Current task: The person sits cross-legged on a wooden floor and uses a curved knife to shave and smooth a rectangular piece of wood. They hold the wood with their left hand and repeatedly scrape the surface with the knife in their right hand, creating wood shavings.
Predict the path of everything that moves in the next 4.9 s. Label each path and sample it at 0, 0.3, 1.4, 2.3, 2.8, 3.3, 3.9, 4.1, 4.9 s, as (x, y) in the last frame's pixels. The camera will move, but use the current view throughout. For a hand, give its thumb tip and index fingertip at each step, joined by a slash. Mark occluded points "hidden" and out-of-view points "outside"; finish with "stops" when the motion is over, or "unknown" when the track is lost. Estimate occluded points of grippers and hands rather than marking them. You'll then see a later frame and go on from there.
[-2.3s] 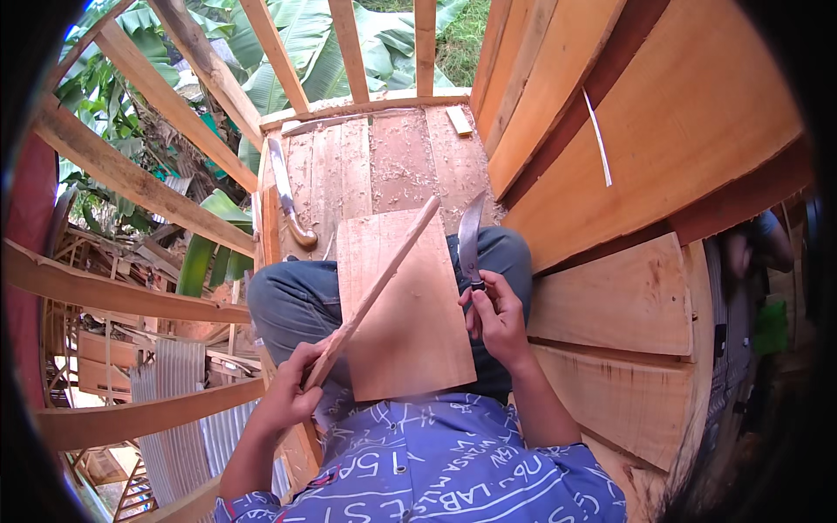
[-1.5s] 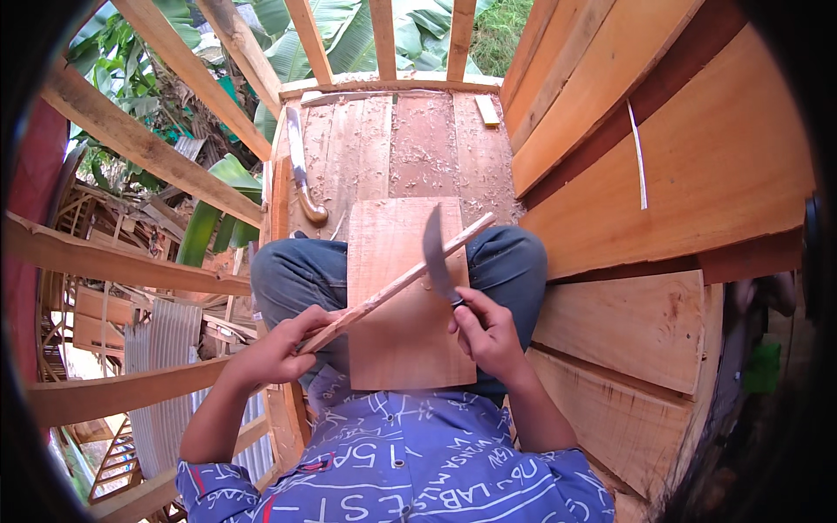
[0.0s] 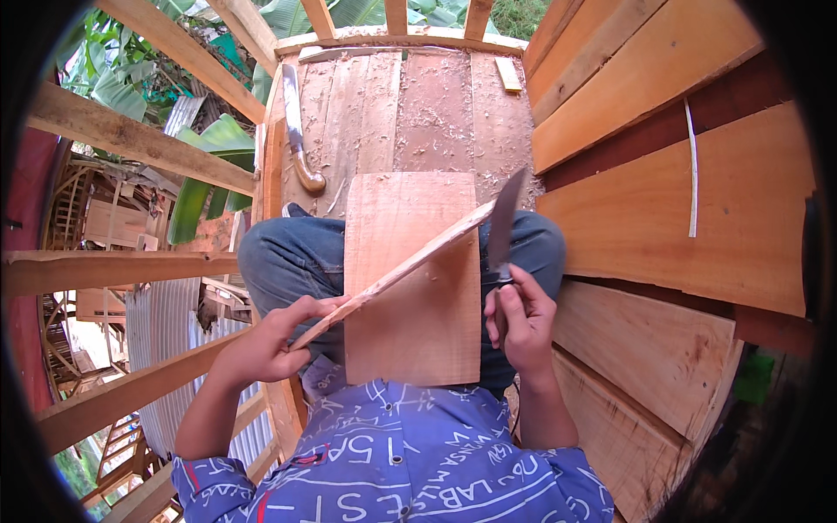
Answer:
curved knife with dark handle: (500, 259) (499, 257) (423, 317) (458, 273) (483, 264) (436, 295) (433, 296) (446, 282) (430, 296)
right hand: (498, 290)/(488, 265) (488, 299)/(479, 276) (456, 332)/(445, 307) (462, 307)/(454, 280) (487, 297)/(479, 269) (450, 325)/(442, 299) (452, 326)/(439, 302) (462, 317)/(451, 290) (446, 324)/(435, 297)

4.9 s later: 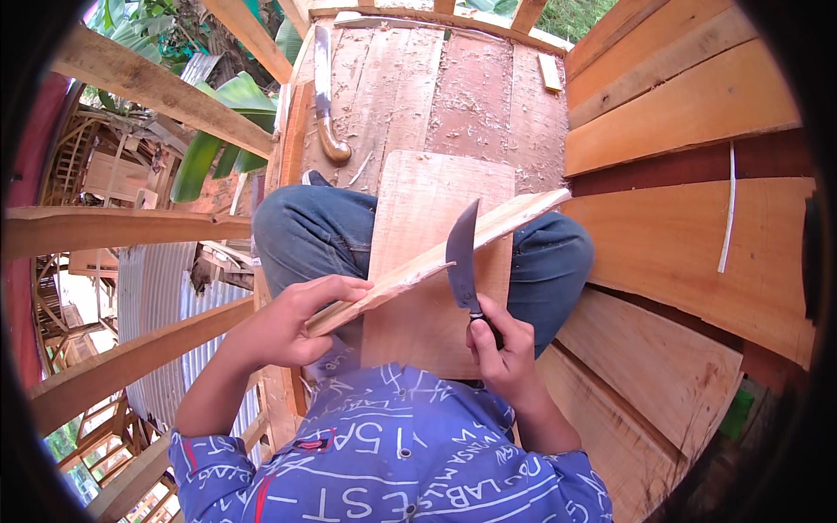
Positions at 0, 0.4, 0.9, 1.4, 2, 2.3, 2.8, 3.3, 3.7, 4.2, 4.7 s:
curved knife with dark handle: (466, 289) (469, 288) (463, 289) (503, 273) (485, 279) (454, 292) (491, 270) (484, 267) (440, 302) (472, 268) (419, 311)
long narrow wooden plank: (433, 261) (432, 258) (432, 261) (432, 260) (432, 258) (428, 259) (433, 252) (417, 264) (412, 271) (411, 263) (422, 265)
right hand: (479, 320)/(470, 291) (486, 320)/(460, 300) (476, 320)/(464, 292) (491, 311)/(482, 283) (498, 309)/(473, 296) (472, 320)/(458, 296) (486, 305)/(467, 287) (484, 305)/(474, 283) (453, 331)/(443, 305) (468, 314)/(457, 290) (441, 343)/(417, 326)

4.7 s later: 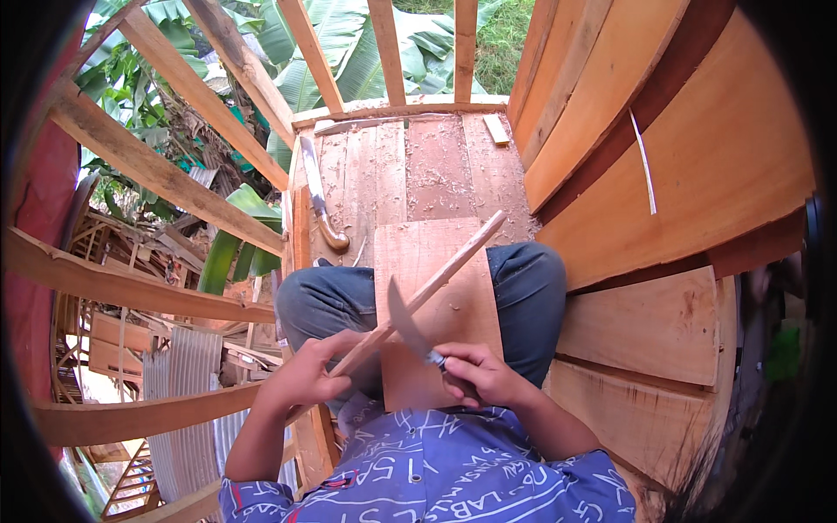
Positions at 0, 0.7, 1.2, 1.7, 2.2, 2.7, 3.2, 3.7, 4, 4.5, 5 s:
curved knife with dark handle: (417, 341) (429, 335) (428, 336) (430, 327) (413, 339) (458, 308) (411, 339) (415, 335) (420, 331) (400, 357) (508, 274)
right hand: (441, 363)/(419, 355) (456, 351)/(442, 332) (443, 357)/(431, 337) (448, 348)/(434, 334) (436, 353)/(417, 356) (455, 340)/(442, 328) (430, 355)/(417, 347) (436, 349)/(423, 337) (439, 349)/(425, 337) (434, 359)/(418, 352) (501, 304)/(489, 288)

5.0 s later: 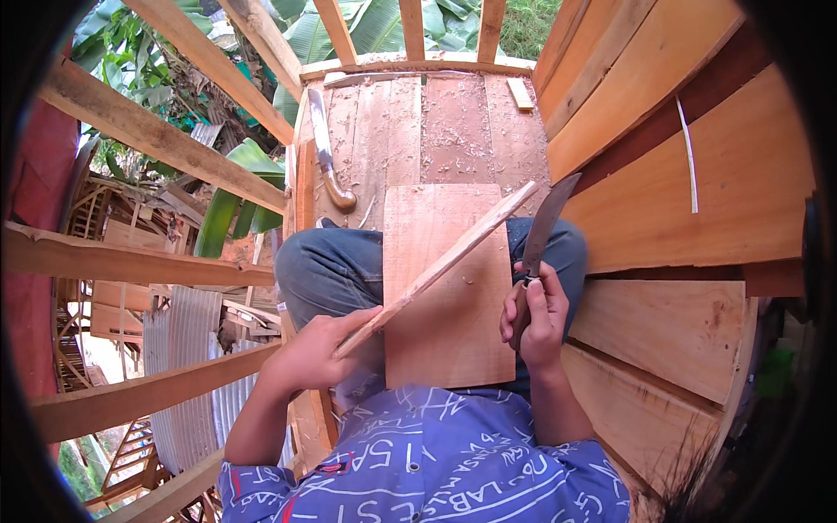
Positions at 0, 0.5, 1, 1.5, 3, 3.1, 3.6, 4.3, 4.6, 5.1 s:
curved knife with dark handle: (532, 252) (458, 309) (503, 262) (486, 219) (472, 270) (475, 263) (481, 248) (531, 247) (474, 284) (486, 279)
long narrow wooden plank: (433, 273) (436, 267) (433, 267) (422, 271) (454, 243) (454, 241) (448, 238) (461, 250) stops
left hand: (352, 364)/(382, 315) (357, 363)/(376, 309) (353, 359)/(375, 309) (365, 380)/(382, 332) (396, 364)/(402, 308) (396, 364)/(401, 305) (394, 366)/(398, 303) (402, 370)/(413, 309) stops
right hand: (522, 284)/(510, 265) (463, 321)/(470, 302) (500, 276)/(511, 280) (487, 238)/(517, 259) (463, 286)/(513, 290) (464, 279)/(515, 279) (468, 260)/(517, 259) (519, 254)/(532, 282) (487, 289)/(501, 296) (505, 281)/(519, 296)

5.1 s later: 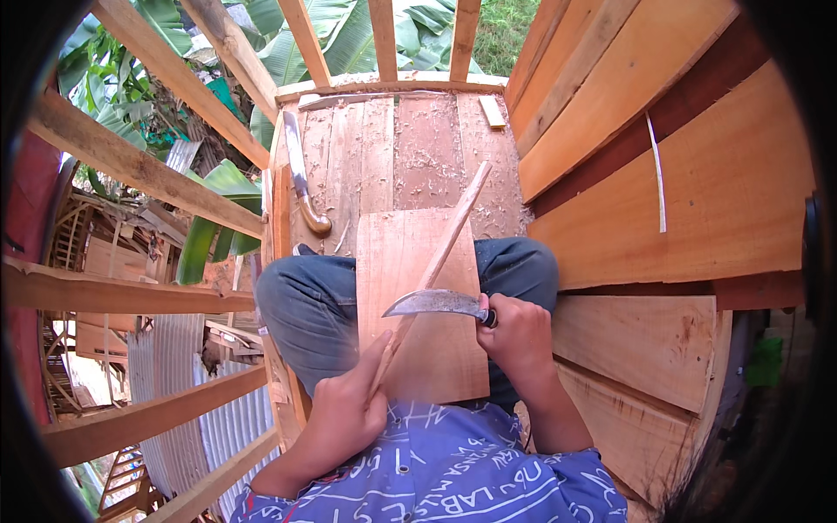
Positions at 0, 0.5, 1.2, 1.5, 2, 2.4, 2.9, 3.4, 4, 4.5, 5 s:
curved knife with dark handle: (458, 303) (543, 224) (459, 300) (504, 260) (448, 314) (532, 262) (474, 298) (491, 278) (488, 278) (509, 223) (528, 191)
long narrow wooden plank: (428, 281) (436, 287) (433, 283) (431, 288) (427, 288) (437, 298) (436, 298) (434, 293) (427, 290) (426, 289) (414, 280)
left hand: (376, 393)/(383, 333) (378, 398)/(386, 335) (382, 394)/(392, 338) (379, 399)/(390, 339) (377, 397)/(388, 338) (381, 400)/(393, 348) (384, 396)/(398, 344) (380, 392)/(392, 338) (373, 384)/(380, 335) (371, 384)/(379, 336) (364, 371)/(369, 324)
right hand: (476, 305)/(490, 318) (538, 259)/(546, 274) (461, 316)/(503, 322) (511, 273)/(542, 295) (448, 326)/(486, 334) (520, 280)/(542, 305) (467, 311)/(507, 320) (492, 290)/(518, 310) (486, 286)/(512, 304) (505, 235)/(520, 260) (509, 185)/(508, 210)

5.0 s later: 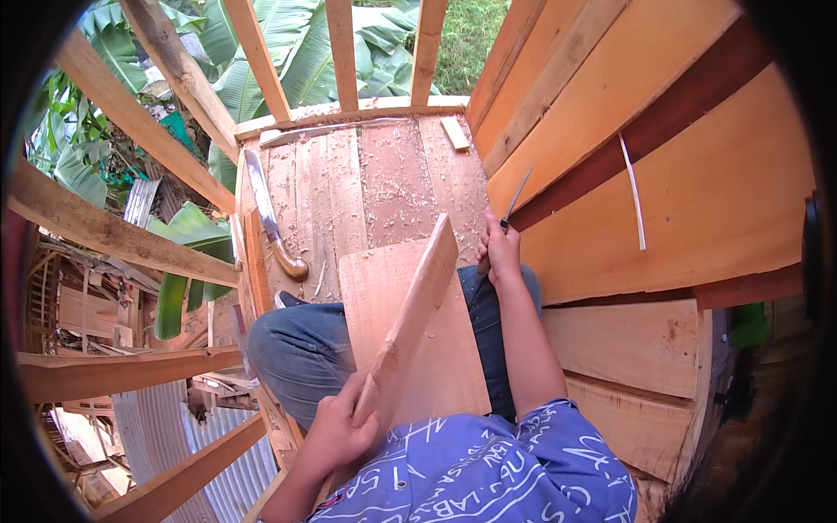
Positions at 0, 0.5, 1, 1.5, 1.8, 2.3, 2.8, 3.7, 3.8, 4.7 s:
curved knife with dark handle: (507, 216) (482, 206) (459, 237) (481, 286) (432, 331) (448, 307) (495, 247) (468, 303) (520, 282) (496, 312)
long narrow wooden plank: (411, 322) (409, 336) (387, 349) (389, 388) (415, 373) (420, 363) (423, 348) (437, 340) (436, 337) (412, 356)
left hand: (376, 415)/(372, 370) (360, 415)/(363, 370) (359, 419)/(355, 371) (375, 433)/(368, 383) (397, 423)/(396, 377) (398, 420)/(393, 374) (394, 422)/(390, 376) (397, 429)/(396, 381) (396, 429)/(395, 382) (343, 428)/(357, 391)
right hand: (488, 212)/(488, 236) (462, 227)/(462, 229) (441, 240)/(443, 247) (484, 292)/(496, 298) (452, 337)/(459, 338) (462, 327)/(470, 324) (493, 272)/(497, 275) (478, 324)/(489, 321) (502, 307)/(511, 303) (503, 353)/(496, 330)

